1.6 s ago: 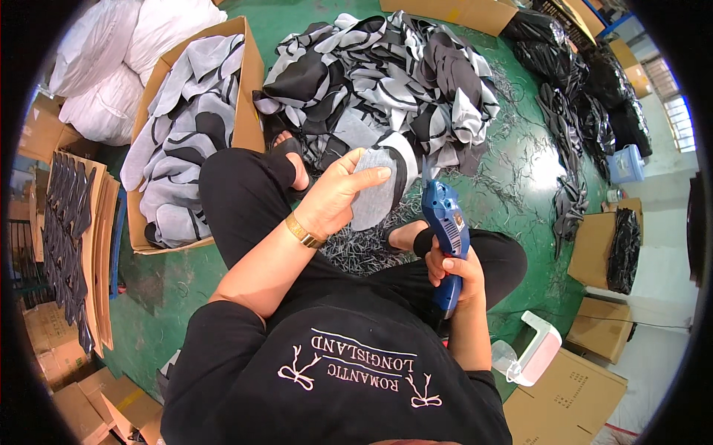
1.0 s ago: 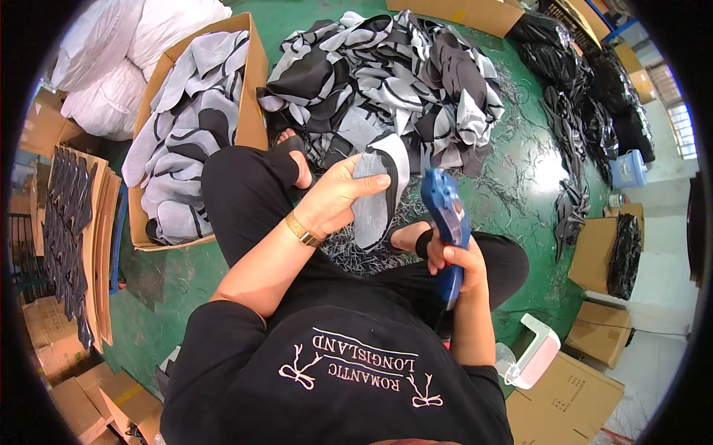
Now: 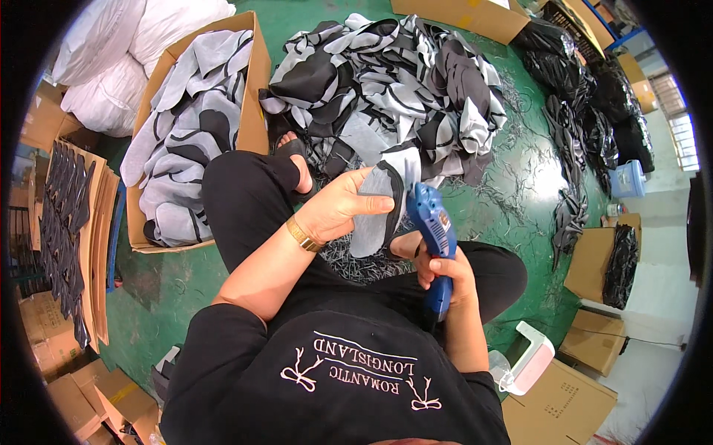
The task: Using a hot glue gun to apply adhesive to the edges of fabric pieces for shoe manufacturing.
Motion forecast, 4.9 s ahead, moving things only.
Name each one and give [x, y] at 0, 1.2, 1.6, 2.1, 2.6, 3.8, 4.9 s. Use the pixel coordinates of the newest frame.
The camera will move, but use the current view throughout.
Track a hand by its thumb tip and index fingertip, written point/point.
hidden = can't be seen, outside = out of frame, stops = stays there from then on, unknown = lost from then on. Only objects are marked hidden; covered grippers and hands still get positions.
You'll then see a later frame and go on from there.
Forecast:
blue electric fabric cutter: [436, 230] [441, 247] [442, 244] [454, 245] [439, 252] [443, 240] [453, 214]
gray fabric piece with black trim: [384, 197] [376, 198] [379, 201] [381, 198] [380, 200] [384, 217] [383, 193]
left hand: [392, 201]/[404, 178] [384, 179]/[387, 169] [391, 195]/[394, 182] [383, 181]/[388, 174] [388, 196]/[389, 180] [374, 239]/[376, 226] [383, 182]/[388, 176]
right hand: [436, 265]/[425, 252] [435, 278]/[445, 259] [437, 279]/[447, 257] [442, 280]/[448, 256] [434, 286]/[443, 266] [436, 278]/[436, 253] [443, 254]/[449, 231]

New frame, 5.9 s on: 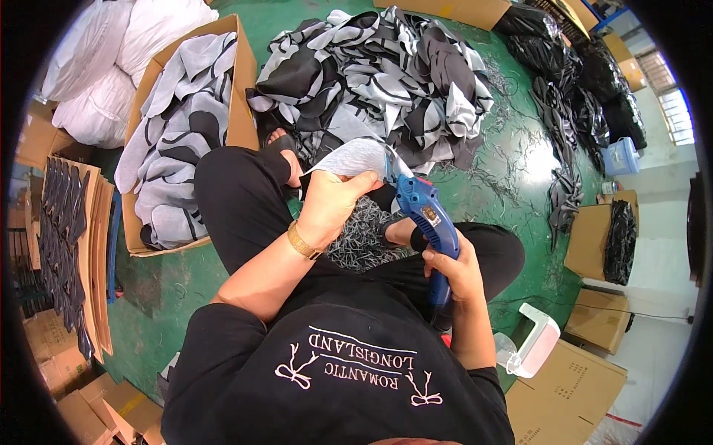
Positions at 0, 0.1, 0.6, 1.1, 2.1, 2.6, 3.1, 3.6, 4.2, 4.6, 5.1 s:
blue electric fabric cutter: [431, 220] [430, 219] [433, 213] [405, 168] [432, 233] [434, 226] [408, 166] [445, 204] [436, 239] [434, 234] [445, 211]
gray fabric piece with black trim: [362, 162] [361, 163] [361, 180] [374, 185] [361, 171] [366, 180] [373, 186] [384, 205] [373, 170] [376, 173] [378, 174]
left hand: [373, 171]/[377, 156] [371, 173]/[377, 158] [362, 193]/[376, 183] [384, 206]/[393, 195] [372, 172]/[375, 161] [379, 187]/[385, 175] [388, 203]/[395, 192] [375, 179]/[384, 175] [374, 182]/[384, 170] [379, 191]/[390, 175] [381, 195]/[392, 176]
right hand: [425, 255]/[427, 234] [426, 255]/[428, 236] [431, 248]/[429, 231] [397, 209]/[413, 185] [430, 266]/[436, 244] [432, 258]/[438, 235] [401, 205]/[417, 181] [437, 234]/[434, 219] [438, 272]/[431, 257] [436, 270]/[429, 255] [443, 246]/[434, 231]

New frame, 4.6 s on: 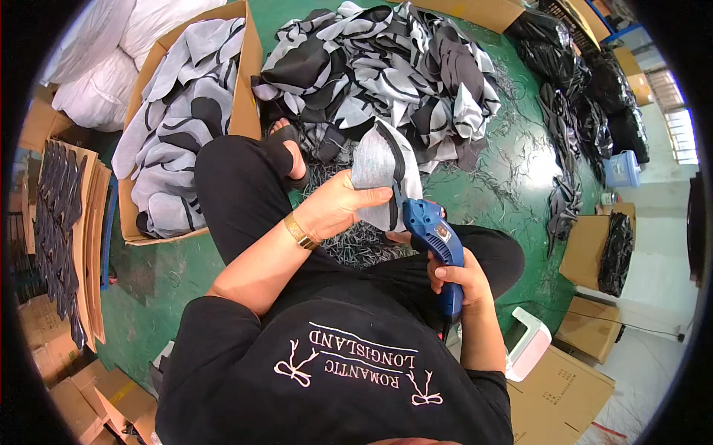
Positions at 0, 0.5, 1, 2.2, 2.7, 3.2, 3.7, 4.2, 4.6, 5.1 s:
blue electric fabric cutter: [439, 237] [452, 216] [438, 249] [454, 181] [420, 179] [440, 215] [434, 225] [436, 229] [433, 218] [446, 228]
gray fabric piece with black trim: [385, 172] [388, 174] [387, 177] [397, 195] [389, 223] [377, 196] [371, 196] [365, 212] [362, 218] [370, 194]
left hand: [388, 192]/[399, 175] [390, 195]/[401, 177] [387, 194]/[399, 176] [404, 225]/[416, 207] [394, 194]/[404, 192] [376, 174]/[384, 171] [374, 176]/[380, 169] [373, 193]/[372, 193] [367, 203]/[370, 203] [371, 179]/[377, 164]
right hand: [439, 273]/[432, 258] [448, 250]/[439, 234] [440, 285]/[431, 268] [439, 219]/[442, 199] [407, 219]/[420, 194] [434, 249]/[440, 224] [433, 260]/[435, 238] [437, 263]/[439, 238] [435, 253]/[434, 228] [445, 261]/[435, 246]

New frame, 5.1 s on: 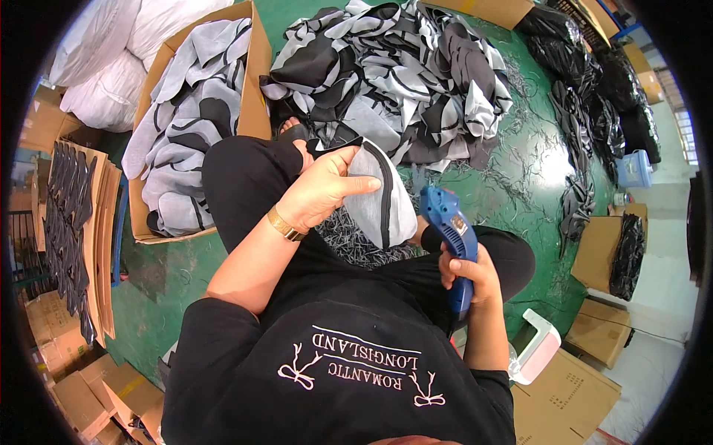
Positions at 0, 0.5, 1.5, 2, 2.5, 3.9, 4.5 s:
blue electric fabric cutter: [455, 230] [434, 242] [485, 178] [510, 162] [503, 162] [465, 159] [454, 185]
gray fabric piece with black trim: [379, 195] [381, 207] [180, 137] stops
gray fabric piece with black trim: hidden hidden hidden hidden [362, 174] [414, 186] [393, 182]
left hand: [377, 180]/[384, 164] [385, 194]/[392, 173] [192, 124]/[190, 115] [373, 159]/[373, 157] [366, 169]/[357, 170] [379, 159]/[421, 179] [347, 128]/[379, 129]
right hand: [453, 264]/[444, 248] [437, 276]/[425, 262] [486, 206]/[473, 193] [513, 183]/[498, 175] [508, 177]/[491, 178] [455, 199]/[451, 169] [447, 221]/[451, 191]

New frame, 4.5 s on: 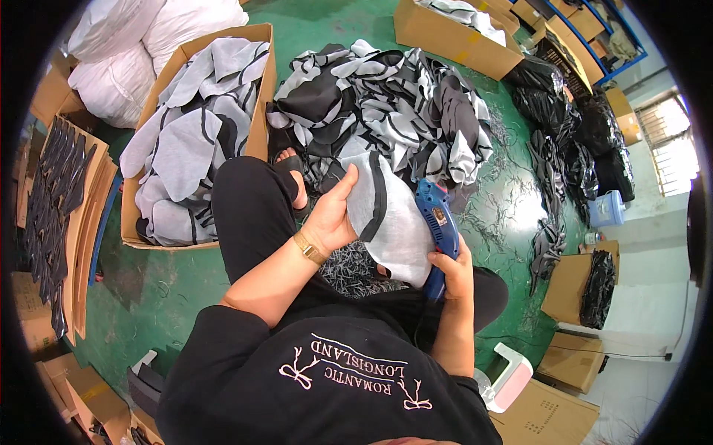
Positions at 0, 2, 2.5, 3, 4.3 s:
blue electric fabric cutter: [440, 225] [424, 261] [427, 259] [426, 254] [421, 214]
gray fabric piece with black trim: [389, 219] [368, 182] [371, 184] [367, 181] [389, 233]
left hand: [356, 167]/[382, 171] [385, 200]/[386, 195] [387, 207]/[388, 203] [388, 208]/[389, 203] [397, 217]/[403, 212]
right hand: [433, 255]/[437, 230] [420, 291]/[428, 273] [420, 289]/[429, 272] [421, 288]/[426, 267] [411, 248]/[423, 230]

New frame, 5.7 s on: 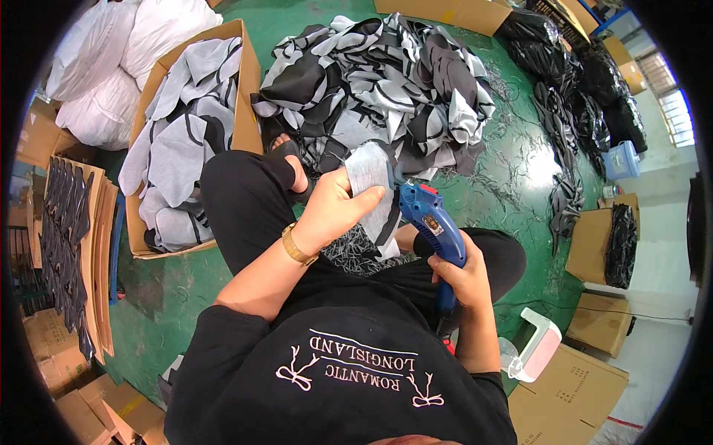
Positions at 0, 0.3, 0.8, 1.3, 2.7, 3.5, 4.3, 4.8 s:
blue electric fabric cutter: [435, 225] [448, 191] [425, 178] [435, 241] [438, 248] [447, 215] [438, 238] [439, 235]
gray fabric piece with black trim: [374, 191] [383, 196] [383, 219] [376, 206] [379, 201] [386, 204] [375, 191] [379, 196]
left hand: [380, 190]/[385, 177] [389, 207]/[395, 192] [399, 193]/[406, 180] [386, 166]/[397, 159] [392, 181]/[398, 159] [401, 201]/[410, 178] [374, 160]/[382, 161] [383, 177]/[390, 174]
right hand: [431, 261]/[437, 237] [437, 229]/[441, 209] [423, 221]/[425, 199] [438, 275]/[425, 254] [439, 281]/[429, 261] [446, 249]/[436, 232] [436, 272]/[446, 250] [437, 268]/[449, 244]

